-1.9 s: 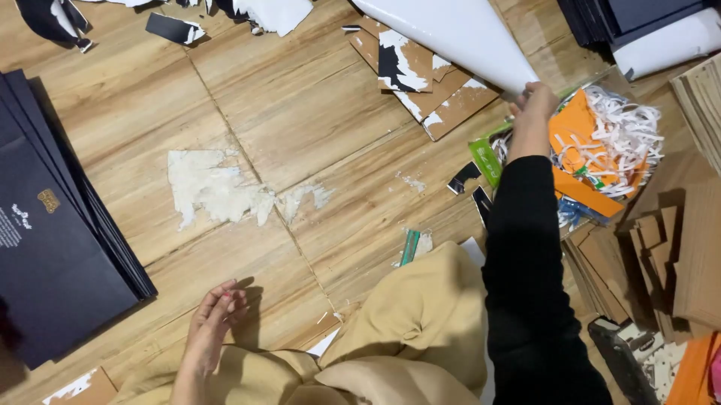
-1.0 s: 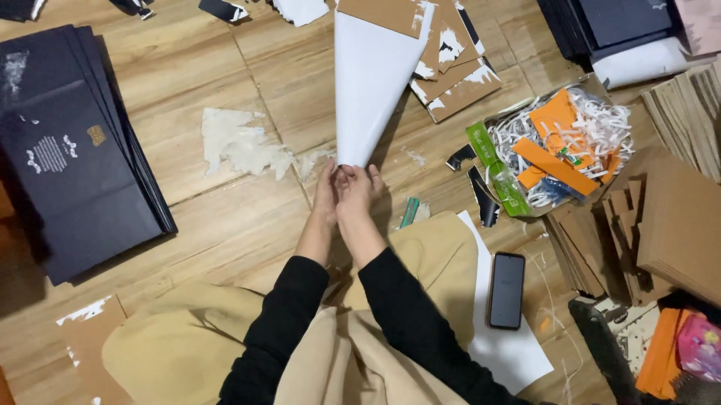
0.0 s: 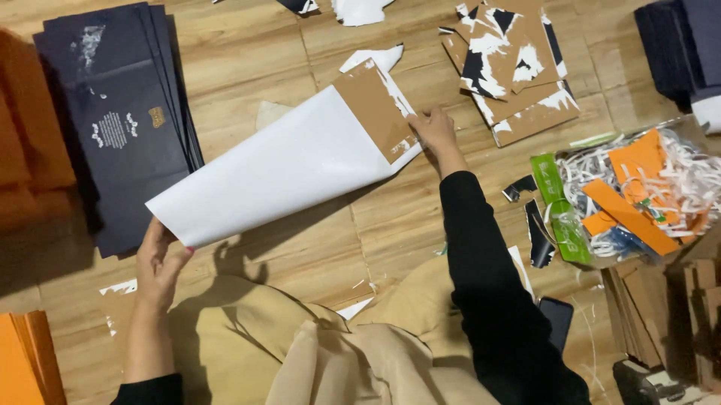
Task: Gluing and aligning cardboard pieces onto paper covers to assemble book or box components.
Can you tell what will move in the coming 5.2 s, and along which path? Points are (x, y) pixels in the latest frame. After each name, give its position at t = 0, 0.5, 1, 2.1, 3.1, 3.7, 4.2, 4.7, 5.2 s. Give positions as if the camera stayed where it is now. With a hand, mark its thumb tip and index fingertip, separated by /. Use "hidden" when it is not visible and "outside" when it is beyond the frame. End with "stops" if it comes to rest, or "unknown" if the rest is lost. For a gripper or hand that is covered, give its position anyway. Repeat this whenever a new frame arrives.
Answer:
white paper cover with attached cardboard panel: (287, 163) (270, 171) (308, 109) (364, 195) (341, 171) (341, 174) (338, 176) (343, 175) (348, 175)
left hand: (189, 254)/(174, 206) (187, 250)/(167, 214) (167, 177)/(85, 103) (381, 131)/(385, 125) (228, 179)/(206, 177) (242, 231)/(235, 231) (243, 243)/(237, 245) (266, 242)/(249, 221) (324, 224)/(316, 229)
right hand: (412, 118)/(426, 114) (401, 145)/(400, 136) (484, 108)/(499, 85) (463, 189)/(468, 174) (455, 186)/(461, 173) stops

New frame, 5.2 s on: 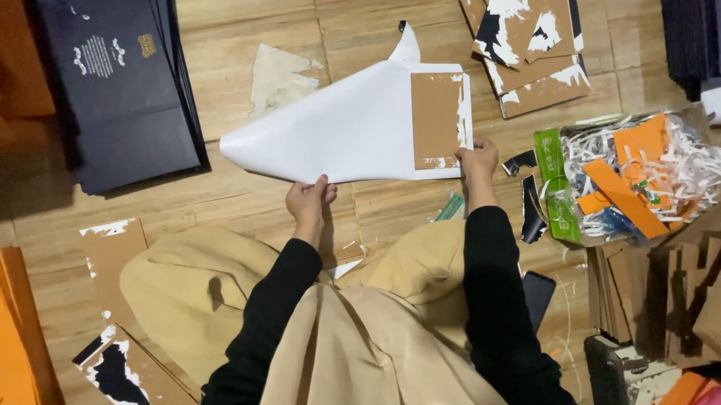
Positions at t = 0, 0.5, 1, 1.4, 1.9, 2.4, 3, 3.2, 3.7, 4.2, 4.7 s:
white paper cover with attached cardboard panel: (351, 129) (350, 131) (346, 133) (357, 129) (366, 126) (355, 126) (357, 127) (355, 127) (355, 122) (362, 119) (369, 138)
curved white paper scrap with black tip: (407, 46) (407, 46) (407, 46) (407, 46) (407, 46) (407, 46) (407, 46) (407, 46) outside hidden hidden
left hand: (322, 177)/(313, 183) (323, 174)/(312, 180) (262, 181)/(252, 190) (255, 135)/(245, 106) (383, 75)/(382, 83) (271, 85)/(264, 82) (312, 152)/(334, 104) (311, 147)/(333, 105) (311, 134)/(332, 96) (315, 162)/(307, 114) (307, 206)/(304, 176)
right hand: (461, 153)/(469, 142) (422, 156)/(421, 139) (370, 171)/(361, 160) (374, 161)/(332, 143) (368, 157)/(357, 157) (374, 168)/(329, 140) (375, 165)/(331, 139) (383, 134)/(362, 115) outside (435, 153)/(476, 119) (448, 164)/(483, 122)

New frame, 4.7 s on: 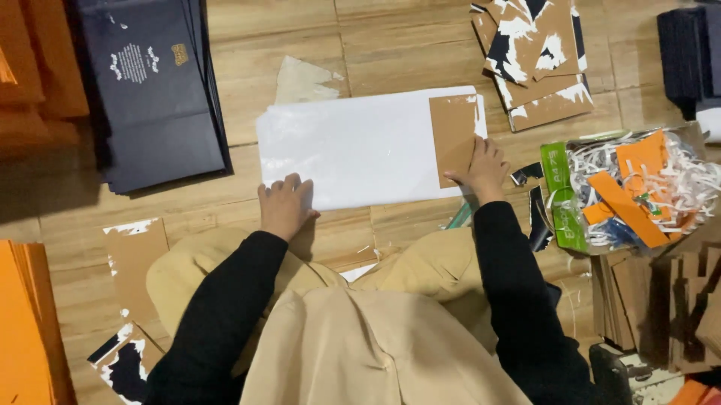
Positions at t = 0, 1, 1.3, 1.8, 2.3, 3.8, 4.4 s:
white paper cover with attached cardboard panel: (372, 150) (371, 143) (360, 160) stops
large brown cardboard panel: (545, 97) (542, 63) (647, 54) (417, 114) (365, 159) (370, 158) (372, 158)
left hand: (312, 213)/(310, 184) (312, 198)/(297, 186) (302, 187)/(287, 174) (318, 152)/(329, 148) (312, 187)/(310, 180) (321, 186)/(318, 181) (322, 186)/(319, 181)
right hand: (444, 176)/(476, 137) (533, 90)/(520, 92) (701, 65)/(693, 62) (469, 173)/(473, 165) (421, 201)/(427, 185) (419, 191)/(424, 174) (419, 190)/(423, 174)

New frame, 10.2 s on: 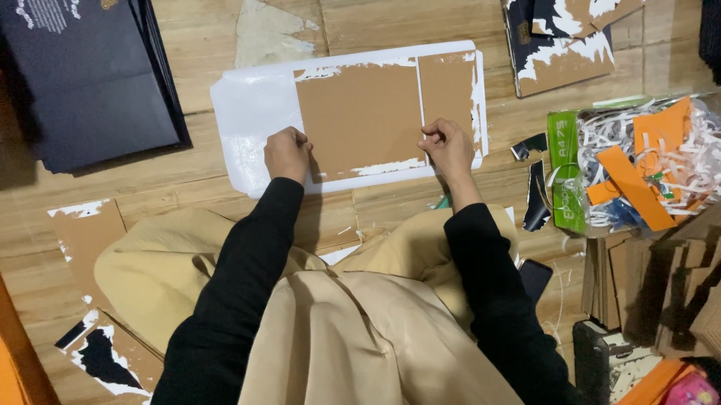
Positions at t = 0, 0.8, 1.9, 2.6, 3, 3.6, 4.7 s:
narrow cardboard panel with black and white patches: (559, 15) (559, 15) outside (498, 4) (319, 112) (254, 131) (254, 123)
left hand: (306, 147)/(303, 144) (315, 139)/(328, 98) (333, 116)/(344, 89) (325, 141)/(338, 111) (263, 157)/(261, 130) (256, 158)/(243, 123) (254, 158)/(242, 122)
right hand: (420, 146)/(424, 134) (412, 129)/(408, 99) (573, 17)/(605, 21) (524, 69)/(527, 66) (367, 147)/(371, 132) (316, 161)/(319, 140) (316, 154)/(308, 124)

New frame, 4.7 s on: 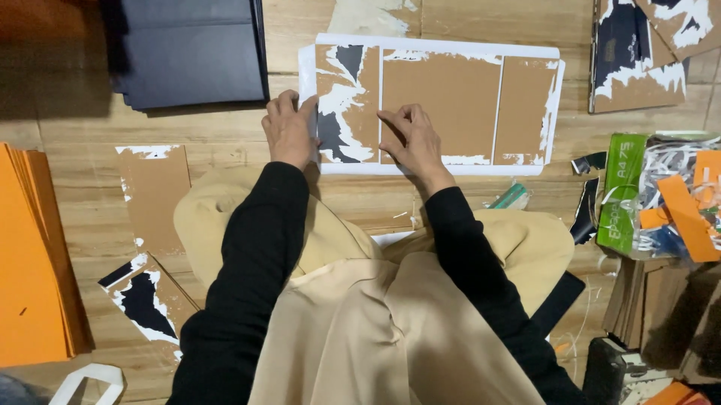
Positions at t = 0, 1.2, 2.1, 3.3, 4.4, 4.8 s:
left hand: (316, 140)/(313, 100) (320, 142)/(316, 105) (326, 142)/(317, 96) (373, 153)/(375, 118) stops
right hand: (379, 148)/(379, 117) (375, 155)/(381, 119) (387, 141)/(387, 112) (487, 140)/(493, 126) stops

